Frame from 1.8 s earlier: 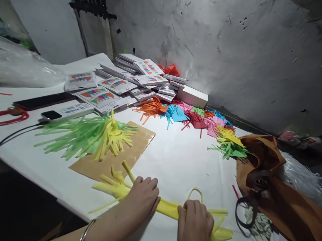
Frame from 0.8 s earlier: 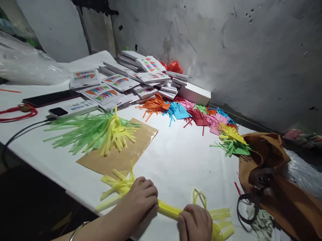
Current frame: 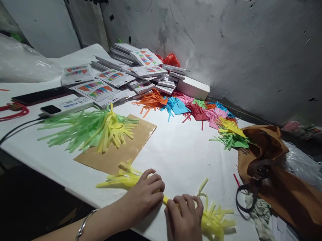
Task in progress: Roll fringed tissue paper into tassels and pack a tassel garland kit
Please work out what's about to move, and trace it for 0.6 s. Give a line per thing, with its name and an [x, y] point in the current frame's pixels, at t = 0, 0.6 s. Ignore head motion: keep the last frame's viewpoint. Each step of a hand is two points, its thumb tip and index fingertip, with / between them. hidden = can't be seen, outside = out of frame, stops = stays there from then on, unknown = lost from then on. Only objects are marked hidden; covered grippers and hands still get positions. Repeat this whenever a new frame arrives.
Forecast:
right hand: [174, 204]/[169, 205] [183, 208]/[178, 208]

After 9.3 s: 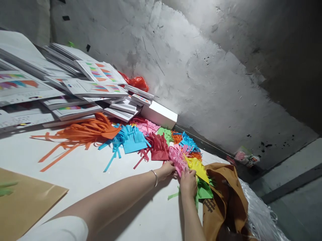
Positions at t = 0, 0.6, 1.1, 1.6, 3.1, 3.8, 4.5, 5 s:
pink fringed tissue sheet: [180, 165] [187, 166] [189, 171] [220, 175] outside hidden hidden hidden
stack of pink fringed tissue: [178, 159] [182, 159] [183, 134] [186, 139] [181, 164] stops
left hand: [182, 167]/[183, 166] [188, 162]/[187, 158] [188, 118]/[186, 116] [188, 136]/[186, 134] outside unknown
right hand: [184, 170]/[188, 170] [191, 166]/[195, 165] [201, 175]/[202, 177] [232, 178]/[230, 176] unknown

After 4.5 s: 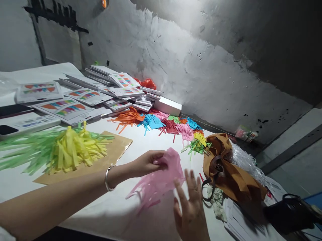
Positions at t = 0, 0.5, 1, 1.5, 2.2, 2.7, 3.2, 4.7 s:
pink fringed tissue sheet: [160, 178] [160, 188] [176, 187] [170, 187] [156, 193] [155, 195] [154, 195] [152, 197]
left hand: [167, 167]/[170, 162] [169, 173]/[173, 165] [168, 213]/[184, 206] [135, 176]/[141, 172] [142, 213]/[152, 210] [139, 207]/[148, 206] [134, 199]/[140, 201] [140, 186]/[143, 188]
right hand: [178, 202]/[172, 184] [183, 189]/[188, 172] [194, 173]/[191, 163] [186, 202]/[178, 188] [163, 219]/[154, 213] unknown

